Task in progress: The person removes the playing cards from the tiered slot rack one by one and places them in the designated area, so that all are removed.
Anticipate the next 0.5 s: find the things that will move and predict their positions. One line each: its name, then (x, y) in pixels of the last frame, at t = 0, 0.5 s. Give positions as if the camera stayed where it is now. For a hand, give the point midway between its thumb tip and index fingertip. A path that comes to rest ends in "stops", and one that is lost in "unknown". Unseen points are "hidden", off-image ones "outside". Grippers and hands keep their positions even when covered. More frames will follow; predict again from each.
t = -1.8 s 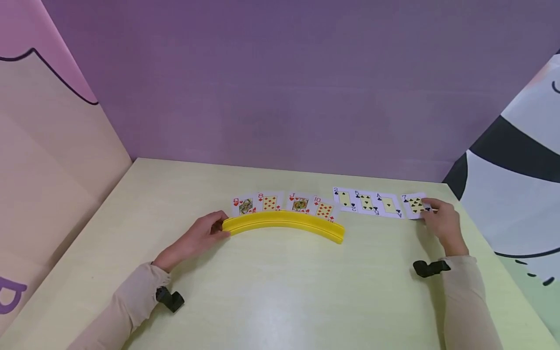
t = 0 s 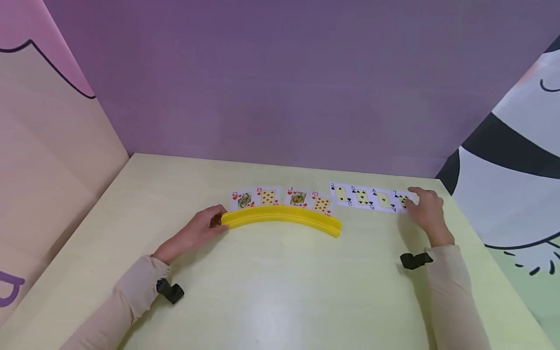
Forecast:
right hand: (413, 194) (397, 182)

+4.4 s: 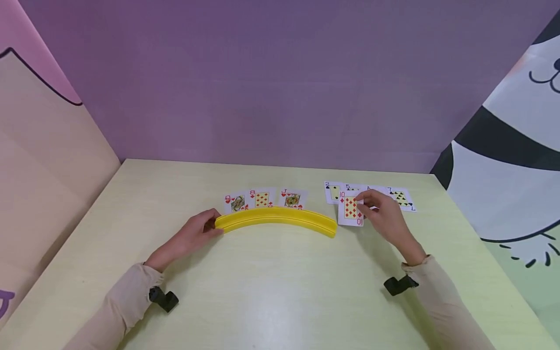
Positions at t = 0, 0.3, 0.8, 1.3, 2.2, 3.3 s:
ten of diamonds card: (351, 209) (347, 217) (344, 218) (343, 219) (343, 223) (343, 223)
right hand: (364, 203) (357, 212) (351, 217) (350, 218) (351, 209) (317, 186)

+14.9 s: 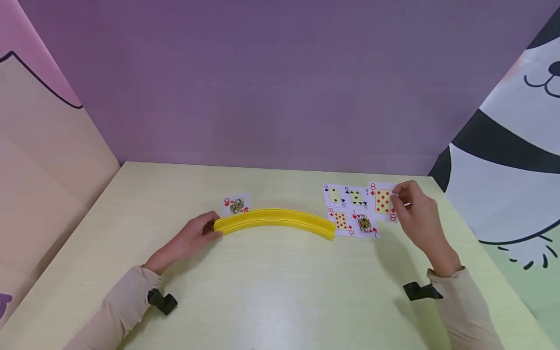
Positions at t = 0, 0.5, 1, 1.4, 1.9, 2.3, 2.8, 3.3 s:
eight of diamonds card: (383, 201) (394, 211) (394, 222) (390, 224) stops
right hand: (399, 194) (407, 203) (404, 215) (397, 220) (395, 220) (394, 221) (393, 220) (387, 207)

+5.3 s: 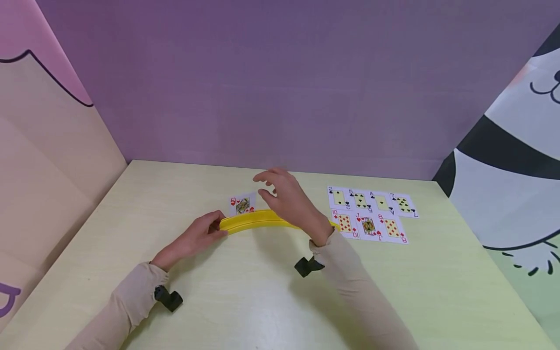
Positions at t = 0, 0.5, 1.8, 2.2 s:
queen of hearts card: (242, 205) (243, 207) (246, 201) (256, 197)
right hand: (268, 187) (260, 199) (264, 198) (273, 193)

